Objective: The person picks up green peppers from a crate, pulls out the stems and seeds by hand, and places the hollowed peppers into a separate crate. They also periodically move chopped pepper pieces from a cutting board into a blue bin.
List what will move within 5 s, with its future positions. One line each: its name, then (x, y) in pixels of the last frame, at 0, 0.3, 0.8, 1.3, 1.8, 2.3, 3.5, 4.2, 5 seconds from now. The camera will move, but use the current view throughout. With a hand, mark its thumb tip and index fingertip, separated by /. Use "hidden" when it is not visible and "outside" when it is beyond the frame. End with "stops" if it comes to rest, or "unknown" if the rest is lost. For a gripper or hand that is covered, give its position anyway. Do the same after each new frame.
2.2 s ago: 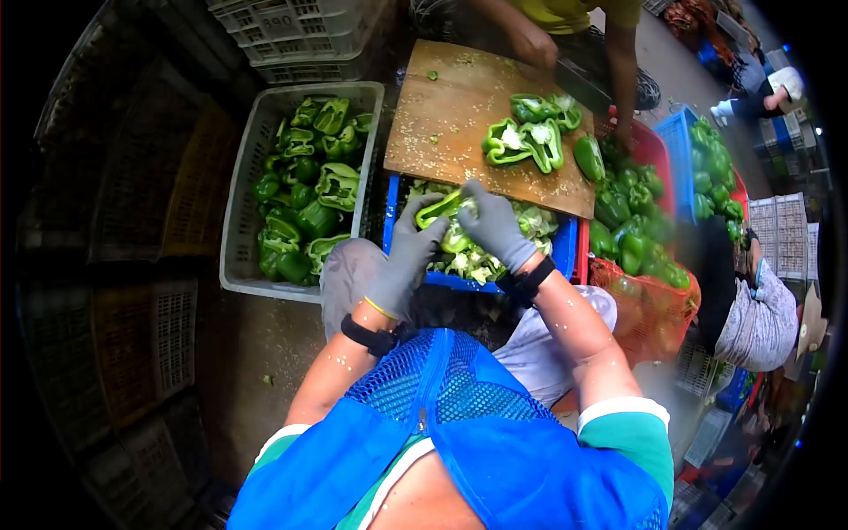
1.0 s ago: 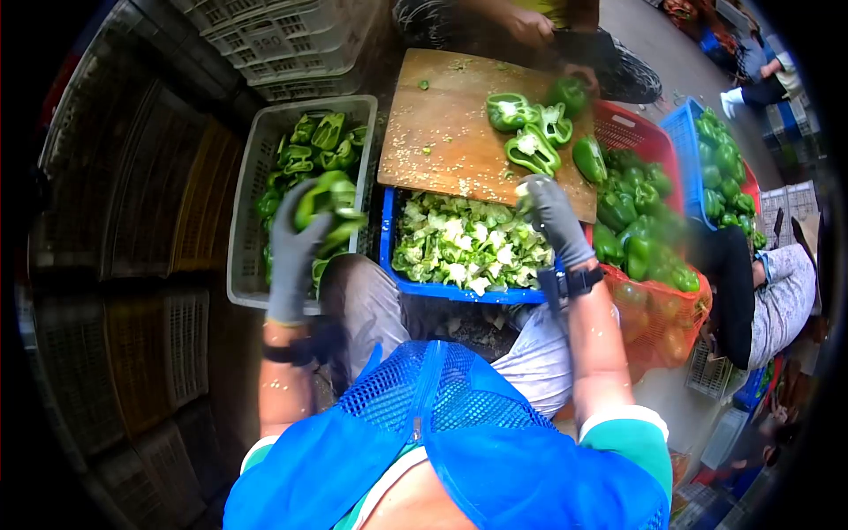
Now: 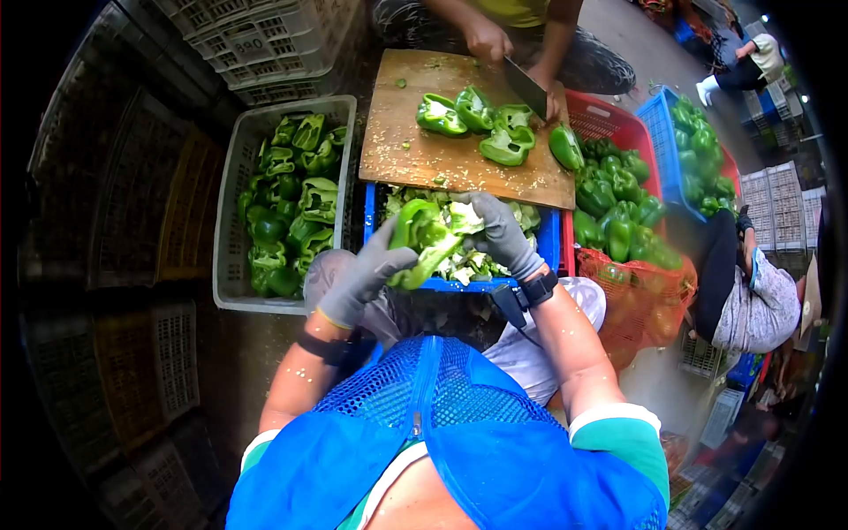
green pepper half: (424, 241) (328, 211) (423, 232) (409, 217) (360, 206) (361, 197) hidden hidden hidden
green pepper half: (506, 146) (506, 146) (493, 151) (427, 248) (393, 238) (367, 233) hidden hidden hidden
green pepper half: (474, 109) (474, 109) (474, 109) (474, 109) (474, 109) (474, 109) (405, 218) hidden hidden
green pepper half: (514, 119) (514, 119) (514, 119) (514, 119) (514, 119) (514, 119) (514, 119) (461, 151) (429, 211)
left hand: (414, 253)/(419, 212) (330, 238)/(327, 190) (425, 257)/(415, 206) (412, 208)/(408, 193) (381, 194)/(364, 187) (376, 188)/(376, 184) (382, 179)/(385, 178) (409, 197)/(398, 176) (441, 216)/(431, 197)
right hand: (459, 220)/(458, 203) (495, 151)/(504, 152) (496, 162)/(503, 136) (444, 230)/(441, 208) (434, 232)/(435, 231) (381, 245)/(385, 243) (409, 232)/(410, 209) (464, 163)/(475, 144) (435, 235)/(437, 210)

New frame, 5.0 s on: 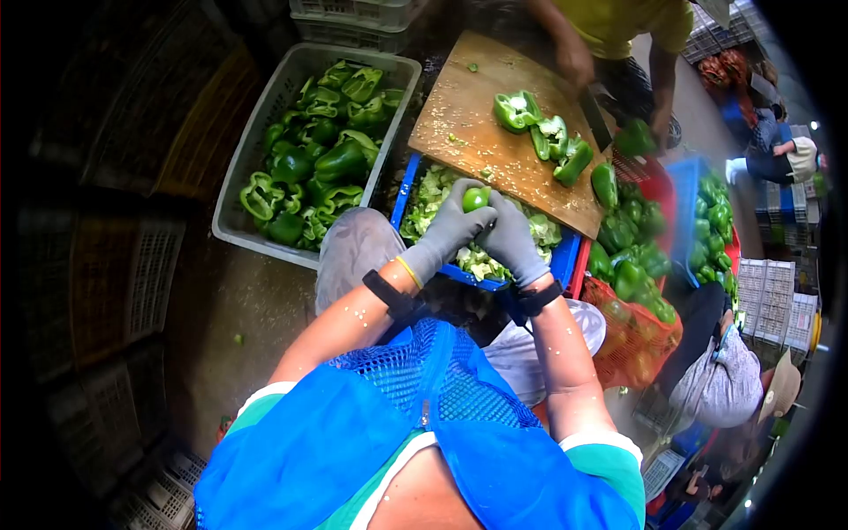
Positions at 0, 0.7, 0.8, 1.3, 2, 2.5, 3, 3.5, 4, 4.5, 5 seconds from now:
green pepper half: (517, 111) (517, 111) (509, 103) (471, 162) hidden hidden hidden hidden hidden hidden hidden
green pepper half: (549, 138) (549, 138) (549, 138) (549, 138) (511, 145) (464, 199) hidden hidden hidden hidden hidden
green pepper half: (572, 162) (572, 162) (572, 162) (572, 162) (572, 162) (572, 162) (572, 162) (572, 162) (572, 162) (533, 172) (466, 202)
green pepper half: hidden hidden hidden hidden (556, 83) (556, 83) (525, 109) (437, 198) (368, 129) hidden hidden
left hand: (493, 209)/(485, 187) (349, 101)/(330, 84) (384, 119)/(377, 102) (473, 168)/(473, 147) (484, 149)/(462, 129) (464, 197)/(481, 175) (433, 151)/(423, 125) (473, 176)/(486, 188) (328, 98)/(328, 100) (471, 168)/(451, 143) (487, 213)/(462, 179)
right hand: (477, 225)/(485, 201) (518, 117)/(521, 111) (519, 101)/(522, 93) (486, 172)/(489, 172) (519, 137)/(520, 130) (507, 172)/(500, 173) (533, 145)/(520, 124) (472, 233)/(472, 207) (497, 197)/(514, 185) (542, 180)/(542, 161) (480, 205)/(484, 180)

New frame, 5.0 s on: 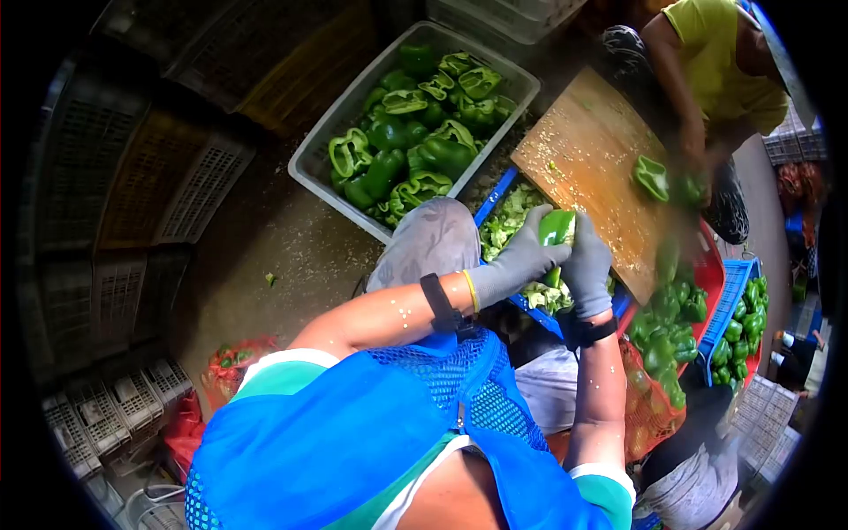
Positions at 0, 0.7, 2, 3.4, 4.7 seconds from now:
green pepper half: (651, 178) (651, 178) (508, 178) hidden hidden
green pepper half: hidden (705, 210) (705, 210) (387, 105) hidden
green pepper half: hidden hidden hidden (615, 154) (535, 192)
left hand: (572, 249)/(557, 208) (354, 175)/(358, 145) (499, 169)/(507, 145) (375, 145)/(384, 113) (507, 139)/(520, 138)
right hand: (563, 239)/(574, 217) (641, 214)/(643, 212) (595, 204)/(601, 198) (594, 227)/(596, 221) (556, 227)/(578, 216)

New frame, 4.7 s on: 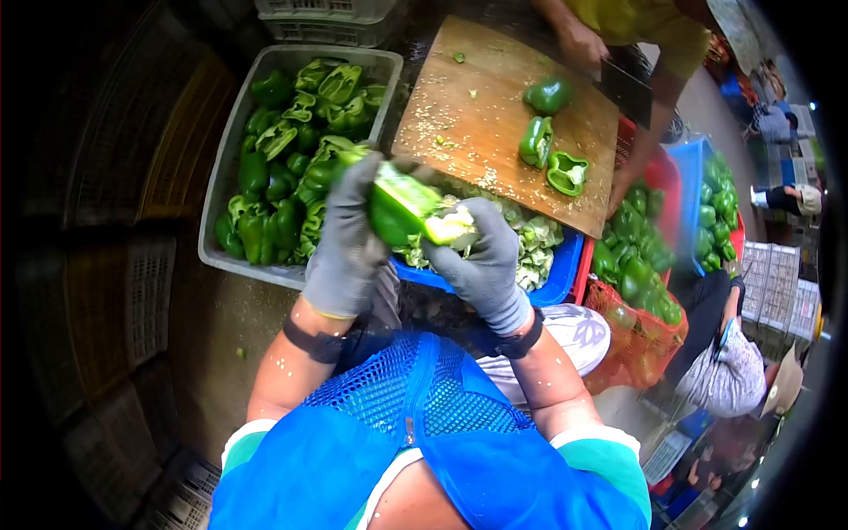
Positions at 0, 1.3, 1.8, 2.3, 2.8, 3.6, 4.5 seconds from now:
green pepper half: (535, 140) (457, 201) hidden hidden hidden hidden hidden
green pepper half: (567, 172) (567, 172) (555, 181) (374, 143) hidden hidden hidden
green pepper half: hidden hidden (525, 122) (525, 122) (509, 114) (307, 94) hidden
green pepper half: (547, 94) (547, 94) (547, 94) (547, 94) (547, 94) (547, 94) (523, 222)
left hand: (348, 161)/(370, 147) (446, 152)/(451, 155) (467, 168)/(448, 133) (361, 139)/(363, 114) (430, 173)/(431, 160) (348, 96)/(324, 76) (519, 234)/(534, 189)
right hand: (440, 234)/(461, 211) (443, 252)/(456, 238) (546, 192)/(556, 181) (527, 202)/(526, 197) (493, 117)/(512, 113) (468, 198)/(490, 180) (527, 221)/(519, 194)

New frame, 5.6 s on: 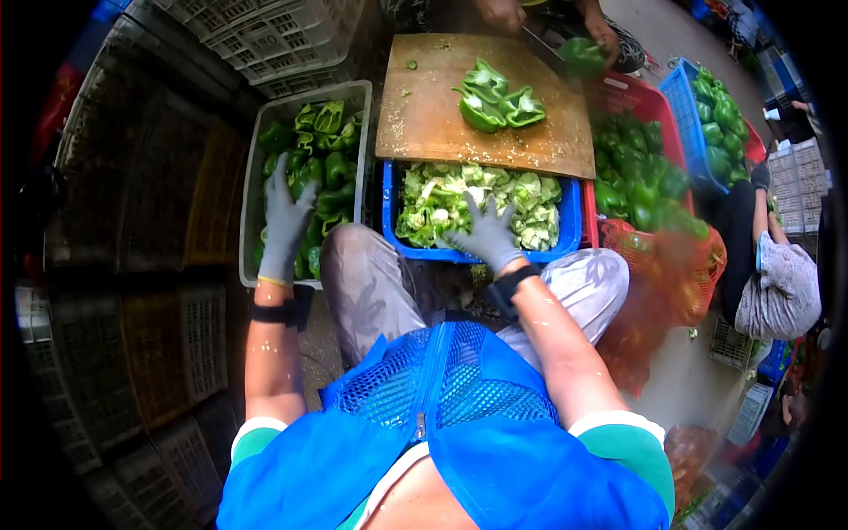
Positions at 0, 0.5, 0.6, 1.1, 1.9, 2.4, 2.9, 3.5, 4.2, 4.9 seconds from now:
green pepper half: (482, 111) (482, 111) (482, 111) (472, 110) (441, 209) hidden hidden hidden hidden hidden
green pepper half: (522, 107) (522, 107) (522, 107) (522, 107) (522, 107) (510, 117) (403, 165) (381, 162) hidden hidden
green pepper half: hidden hidden hidden hidden (554, 51) (554, 51) (554, 51) (554, 51) (483, 141) (436, 188)
left hand: (314, 185)/(294, 156) (439, 206)/(441, 176) (441, 202)/(444, 176) (443, 169)/(436, 155) (451, 205)/(451, 191) (284, 184)/(265, 154) (423, 187)/(399, 142) (391, 160)/(374, 144) (456, 165)/(441, 144) (446, 194)/(454, 174)
right hand: (454, 232)/(475, 189) (455, 159)/(464, 148) (455, 172)/(464, 164) (463, 138)/(472, 127) (458, 199)/(461, 181) (501, 137)/(511, 118) (435, 165)/(425, 160) (404, 186)/(400, 175) (503, 164)/(508, 149) (457, 183)/(461, 163)

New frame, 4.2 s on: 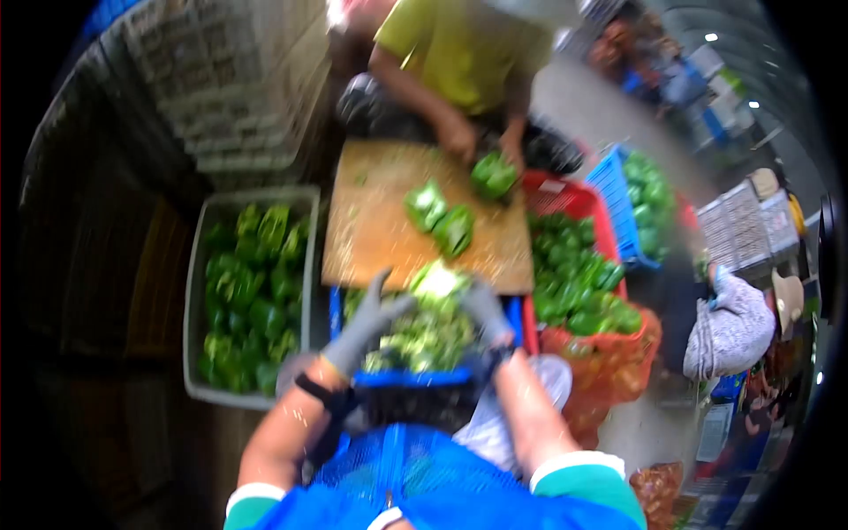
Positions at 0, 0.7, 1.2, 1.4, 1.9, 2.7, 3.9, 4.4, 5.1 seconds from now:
green pepper half: (425, 205) (425, 205) (425, 205) (425, 205) (425, 205) (412, 204) (273, 207) hidden hidden
green pepper half: (437, 285) (406, 354) hidden hidden hidden hidden hidden hidden hidden
green pepper half: (453, 231) (453, 231) (453, 231) (442, 232) (362, 323) hidden hidden hidden hidden
green pepper half: hidden (458, 202) (458, 202) (458, 202) (458, 202) (458, 202) (458, 202) (347, 271) hidden
left hand: (409, 305)/(391, 277) (403, 338)/(408, 313) (276, 279)/(240, 237) (361, 292)/(351, 268) (371, 285)/(368, 286) (393, 286)/(382, 266) (291, 247)/(285, 211) (344, 257)/(354, 232) (270, 246)/(240, 209)
right hand: (450, 294)/(454, 277) (411, 325)/(414, 305) (429, 274)/(444, 253) (429, 254)/(440, 230) (388, 340)/(386, 322) (410, 202)/(407, 192) (417, 252)/(420, 225) (365, 283)/(358, 251) (414, 296)/(418, 284)

